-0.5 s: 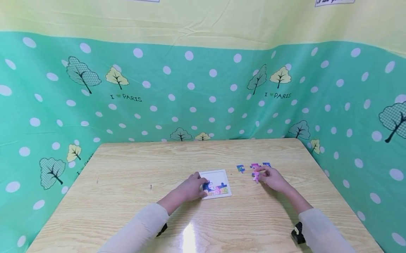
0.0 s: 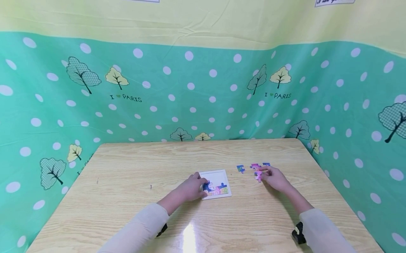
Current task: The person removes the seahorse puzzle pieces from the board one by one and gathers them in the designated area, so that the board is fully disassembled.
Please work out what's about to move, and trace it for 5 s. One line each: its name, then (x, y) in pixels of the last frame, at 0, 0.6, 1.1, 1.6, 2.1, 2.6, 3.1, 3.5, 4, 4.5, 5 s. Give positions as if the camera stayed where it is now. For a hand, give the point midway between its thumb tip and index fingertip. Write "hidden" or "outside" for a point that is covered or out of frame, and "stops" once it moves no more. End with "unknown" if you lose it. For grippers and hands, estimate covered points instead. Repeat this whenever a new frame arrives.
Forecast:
right hand: (259, 174) (259, 175) (260, 174) (260, 174) (257, 176) (257, 177) (257, 177) (258, 177) (254, 175) (239, 175) (227, 177)

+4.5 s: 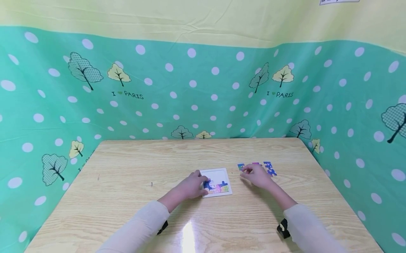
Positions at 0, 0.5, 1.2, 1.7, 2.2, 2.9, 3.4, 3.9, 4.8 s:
right hand: (240, 174) (228, 176) (211, 179) (207, 180) stops

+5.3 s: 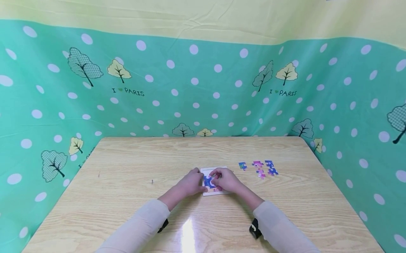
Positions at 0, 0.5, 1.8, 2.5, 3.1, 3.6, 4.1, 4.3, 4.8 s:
blue and white puzzle piece: (208, 181) (208, 181) (208, 181) (208, 181) (208, 180) (209, 179) (212, 178) (214, 178) (220, 177)
right hand: (209, 180) (209, 180) (209, 182) (209, 181) (208, 180) (209, 179) (212, 178) (214, 177) (220, 177)

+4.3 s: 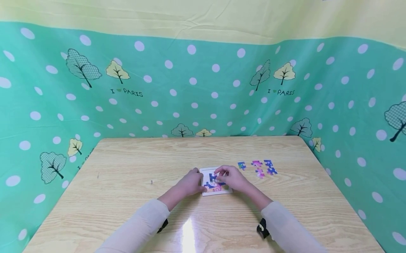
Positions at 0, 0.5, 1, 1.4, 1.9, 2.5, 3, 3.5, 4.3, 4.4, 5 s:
blue and white puzzle piece: (213, 178) (219, 177) (226, 176) (231, 176) (237, 176) (243, 175) stops
right hand: (213, 177) (219, 177) (225, 176) (231, 175) (237, 175) (243, 174) stops

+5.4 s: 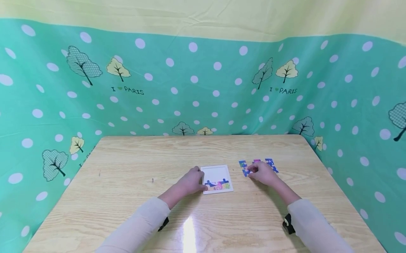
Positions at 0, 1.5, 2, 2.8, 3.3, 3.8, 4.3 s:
right hand: (247, 174) (234, 175) (229, 178) (223, 182) stops

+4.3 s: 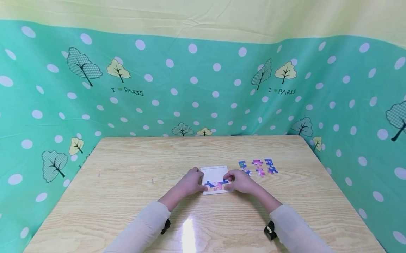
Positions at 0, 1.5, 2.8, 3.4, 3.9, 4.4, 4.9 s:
left hand: (203, 185) (203, 185) (207, 185) (213, 188) stops

